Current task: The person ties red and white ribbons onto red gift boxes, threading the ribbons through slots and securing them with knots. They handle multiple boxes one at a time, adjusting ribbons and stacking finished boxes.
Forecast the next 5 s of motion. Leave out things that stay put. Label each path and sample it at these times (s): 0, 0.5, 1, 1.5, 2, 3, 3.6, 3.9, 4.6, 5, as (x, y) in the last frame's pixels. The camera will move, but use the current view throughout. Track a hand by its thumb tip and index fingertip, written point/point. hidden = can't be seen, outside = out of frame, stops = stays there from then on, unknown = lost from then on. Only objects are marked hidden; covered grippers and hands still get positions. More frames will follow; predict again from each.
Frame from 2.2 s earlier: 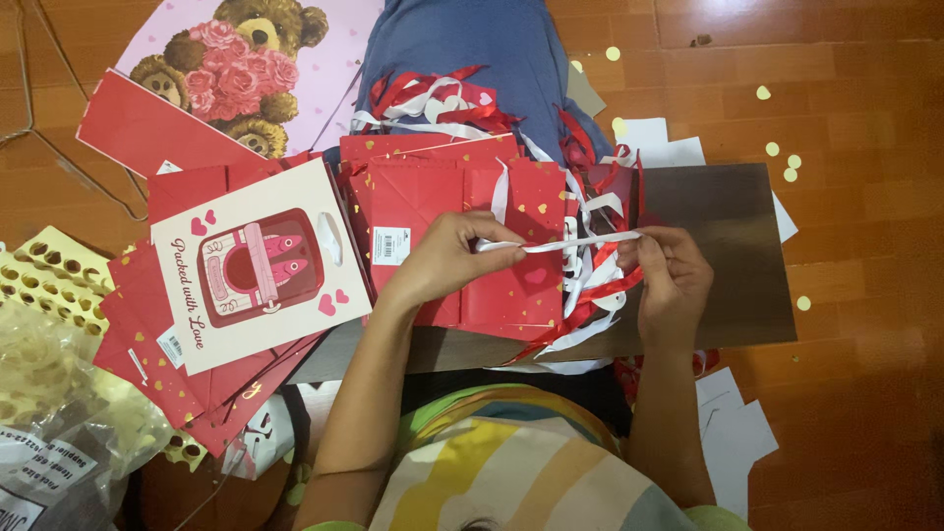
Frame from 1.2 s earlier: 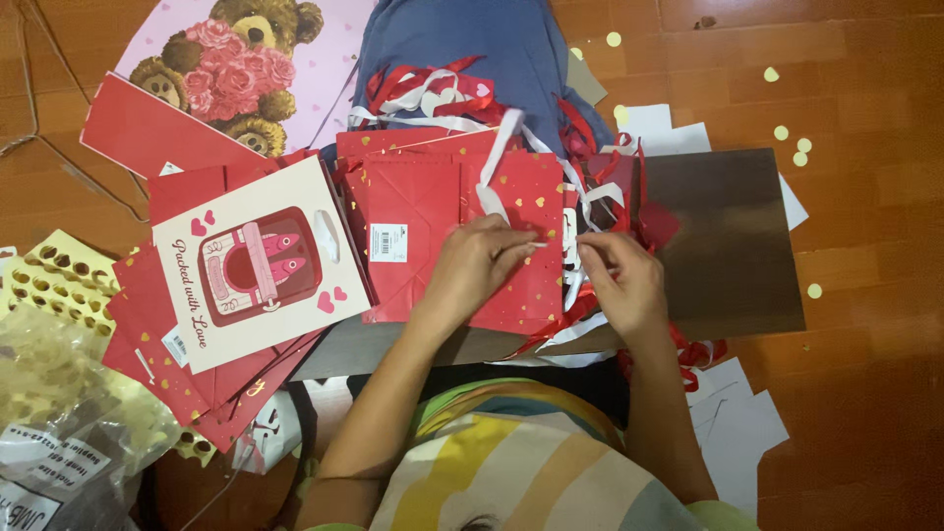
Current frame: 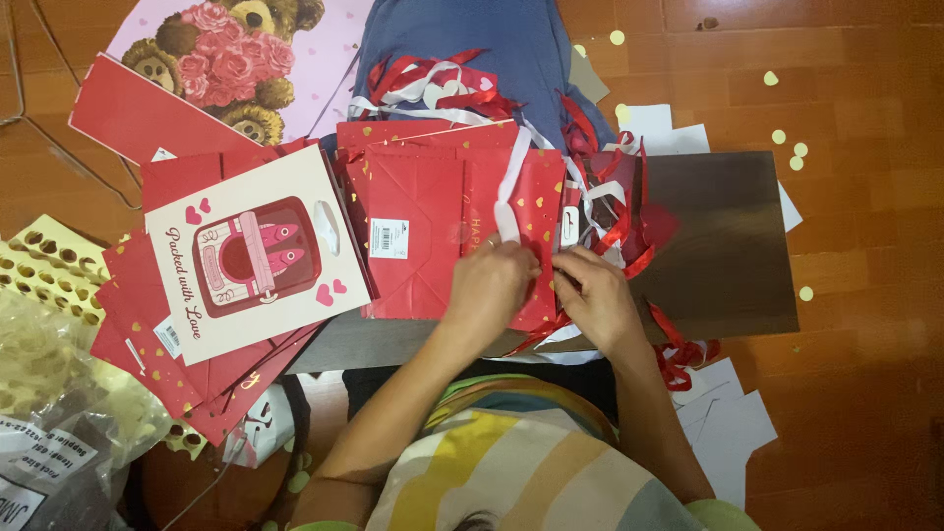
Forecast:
red Valentine's gift bag with gold hearts: (462, 237) (456, 228) (450, 217) (450, 217) (468, 218) (483, 219) (482, 220) (474, 229) (465, 228) (465, 228)
white satin ribbon: (509, 183) (488, 177) (484, 210) (487, 204) (485, 238) (557, 280) (556, 271) (543, 242) (530, 231) (498, 211)
small red gift tag with heart and white back: (506, 221) (488, 198) (479, 220) (491, 216) (502, 212) (528, 257) (544, 265) (532, 245) (536, 201) (464, 179)
left hand: (535, 273)/(529, 269) (539, 261)/(517, 240) (513, 235)/(487, 204) (498, 227)/(503, 180) (501, 250)/(491, 199) (544, 349)/(555, 330) (545, 301)/(560, 283) (529, 217)/(536, 205) (527, 202)/(533, 199) (516, 202)/(524, 209)
right hand: (556, 276)/(551, 259) (541, 260)/(545, 252) (607, 221)/(602, 217) (603, 224)/(594, 221) (633, 216)/(622, 210) (613, 219)/(624, 186) (595, 227)/(594, 200) (580, 236)/(582, 207) (548, 238)/(558, 227) (550, 242)/(555, 227)

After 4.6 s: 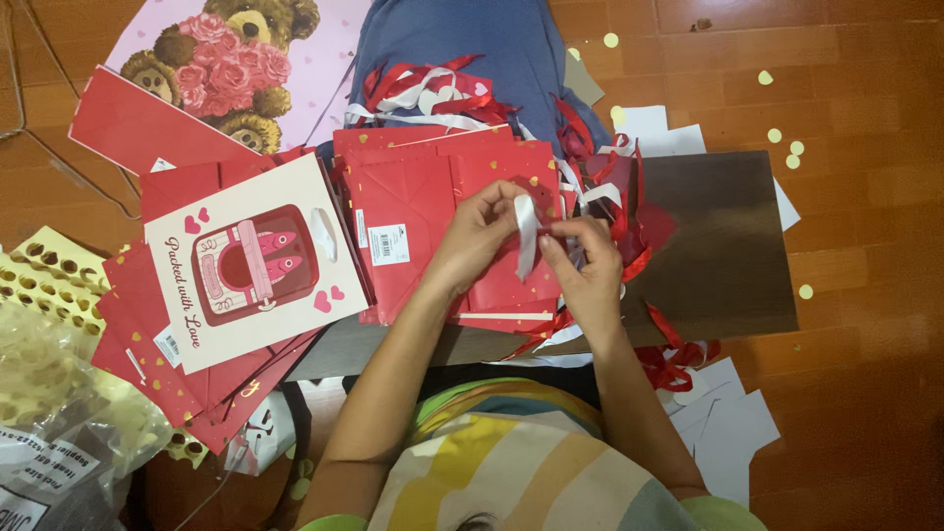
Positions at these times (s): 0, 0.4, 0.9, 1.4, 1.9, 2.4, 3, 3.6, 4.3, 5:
red Valentine's gift bag with gold hearts: (460, 232) (461, 231) (461, 230) (461, 231) (456, 229) (456, 230) (458, 229) (453, 231) (447, 234) (440, 236)
white satin ribbon: (525, 233) (493, 214) (523, 233) (558, 289) (567, 315) (520, 305) (504, 325) (508, 307) (514, 320) (517, 320)
small red gift tag with heart and white back: (531, 204) (459, 183) (538, 275) (532, 270) (512, 259) (512, 259) hidden hidden hidden hidden
left hand: (522, 205)/(528, 202) (510, 205)/(518, 211) (521, 243)/(524, 250) (565, 344)/(566, 331) (588, 374)/(588, 355) (520, 342)/(517, 322) (539, 249)/(528, 241) (509, 216)/(505, 214) (527, 258)/(517, 254) (515, 252)/(508, 252)
right hand: (544, 240)/(554, 229) (546, 243)/(550, 229) (551, 260)/(548, 243) (546, 261)/(548, 244) (551, 260)/(551, 236) (551, 262)/(551, 233) (570, 251)/(566, 232) (557, 248)/(551, 237) (544, 265)/(543, 245) (539, 259)/(534, 248)

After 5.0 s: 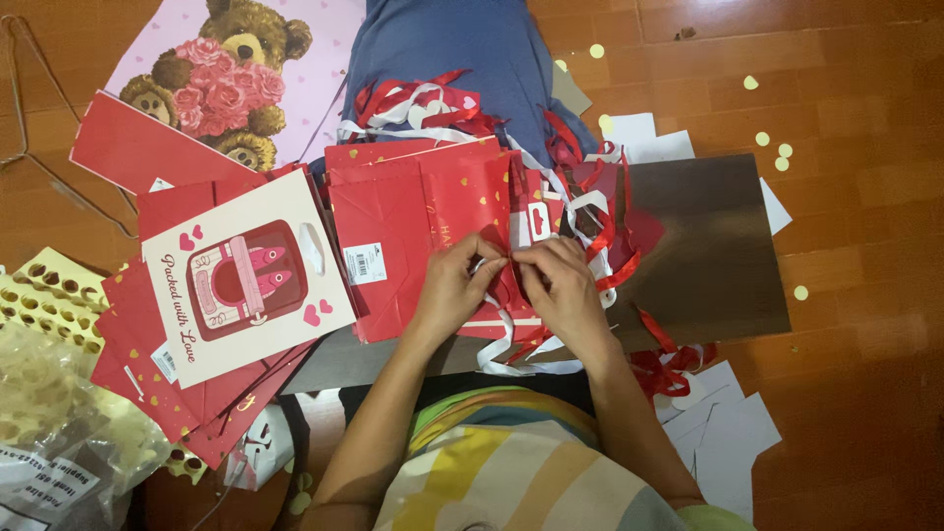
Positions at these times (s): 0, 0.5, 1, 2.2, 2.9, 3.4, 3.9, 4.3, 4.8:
white satin ribbon: (504, 327) (506, 330) (506, 332) (505, 332) (504, 331) (472, 318) (473, 322) (469, 326) (471, 311)
left hand: (501, 261)/(494, 261) (508, 271)/(509, 257) (508, 269)/(502, 263) (510, 269)/(503, 253) (509, 255)/(506, 253) (500, 209)/(500, 198) (498, 214)/(495, 205) (494, 216)/(497, 201) (481, 189)/(498, 192)
right hand: (524, 267)/(519, 257) (538, 268)/(532, 261) (531, 259)/(527, 250) (528, 263)/(528, 250) (527, 252)/(532, 222) (524, 240)/(529, 210) (523, 238)/(525, 203) (521, 237)/(515, 206) (516, 202)/(513, 185)

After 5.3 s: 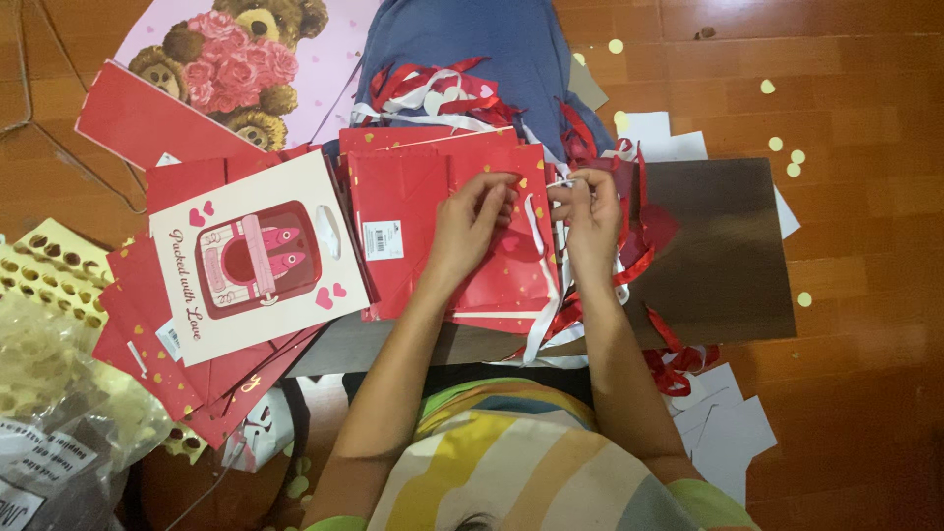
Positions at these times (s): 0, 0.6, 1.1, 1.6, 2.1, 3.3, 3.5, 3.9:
white satin ribbon: (544, 265) (541, 245) (499, 241) (488, 263) (491, 247) (486, 215) (482, 216) (509, 205)
small red gift tag with heart and white back: hidden hidden (498, 240) (491, 227) (498, 226) (480, 225) (477, 224) (470, 221)
left hand: (499, 188)/(513, 179) (547, 313)/(539, 289) (502, 263)/(494, 257) (469, 246)/(470, 235) (545, 296)/(552, 262) (533, 258)/(528, 250) (544, 261)/(519, 253) (531, 255)/(515, 260)
right hand: (580, 172)/(572, 166) (572, 214)/(566, 204) (529, 278)/(527, 261) (543, 289)/(537, 273) (554, 281)/(549, 278) (550, 260)/(546, 244) (542, 261)/(542, 253) (583, 225)/(577, 211)

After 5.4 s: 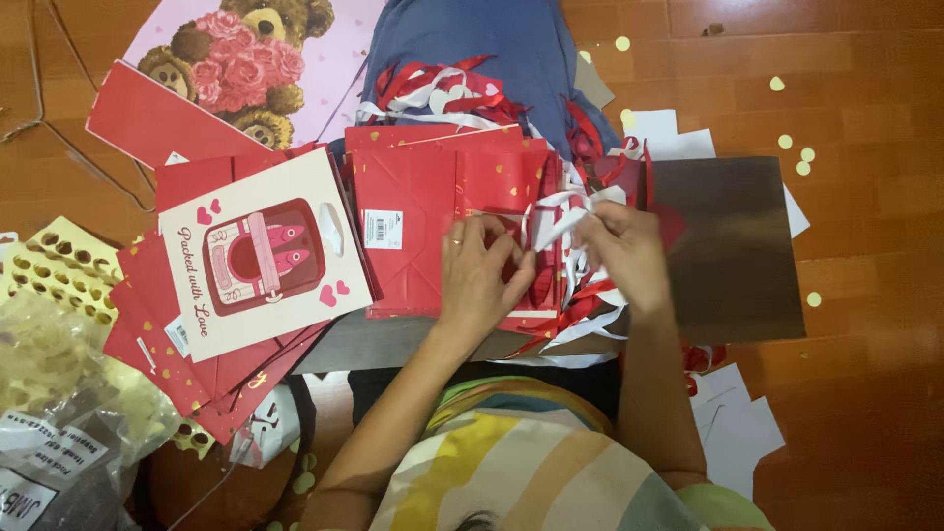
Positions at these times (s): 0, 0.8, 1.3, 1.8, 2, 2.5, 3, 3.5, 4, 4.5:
red Valentine's gift bag with gold hearts: (447, 229) (450, 234) (447, 231) (445, 228) (441, 231) (450, 221) (454, 218) (445, 211) (494, 223) (526, 230)
white satin ribbon: (552, 218) (546, 219) (528, 227) (520, 222) (514, 215) (531, 213) (534, 213) (522, 200) (549, 245) (525, 222)
left hand: (530, 259)/(512, 259) (510, 255)/(523, 243) (541, 331)/(539, 268) (524, 305)/(524, 261) (530, 303)/(524, 249) (520, 270)/(521, 247) (534, 292)/(525, 247) (525, 285)/(512, 228) (503, 307)/(519, 282) (467, 295)/(473, 269)
right hand: (582, 219)/(574, 226) (546, 215)/(542, 209) (559, 205)/(548, 196) (535, 206)/(520, 185) (532, 197)/(520, 191) (558, 176)/(550, 175) (566, 175)/(555, 177) (567, 191)/(548, 194) (534, 248)/(535, 217) (565, 302)/(623, 237)

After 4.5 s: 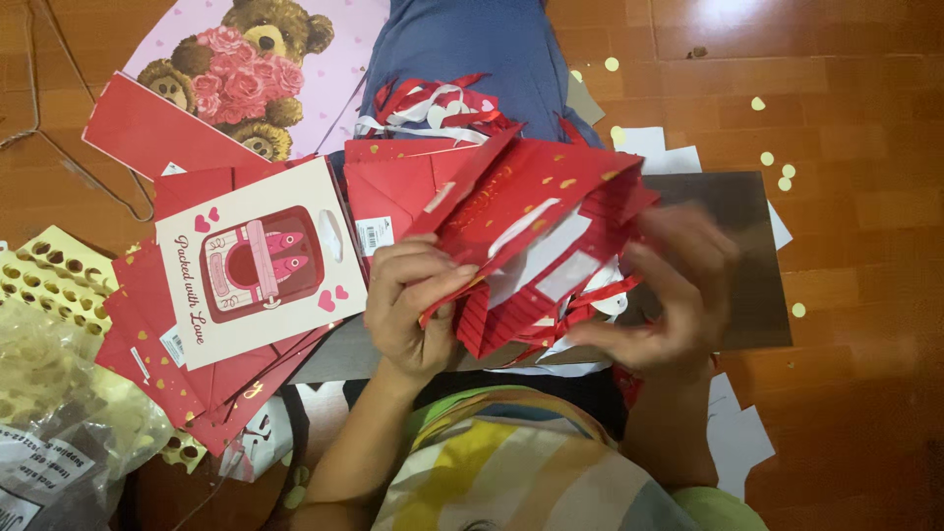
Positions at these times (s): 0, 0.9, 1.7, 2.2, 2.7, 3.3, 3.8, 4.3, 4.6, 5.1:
red Valentine's gift bag with gold hearts: (524, 233) (450, 208) stops
second white satin ribbon: hidden hidden hidden hidden (546, 256) (557, 256) (577, 275) (579, 277) (586, 288) (563, 283)
left hand: (466, 296)/(471, 271) (540, 243)/(529, 213) (542, 251)/(516, 217) (542, 256)/(523, 225) (533, 258)/(534, 258) (540, 279)/(539, 279) (546, 312)/(540, 307) (542, 270)/(517, 252) (537, 270)/(514, 251) (508, 266)/(507, 246)
right hand: (561, 304)/(617, 241) (549, 260)/(553, 230) (591, 276)/(575, 261) (578, 256)/(582, 244) (556, 249)/(549, 229) (595, 231)/(574, 205) (618, 228)/(604, 213) (580, 239)/(580, 203) (583, 244)/(572, 225) (538, 257)/(541, 244)

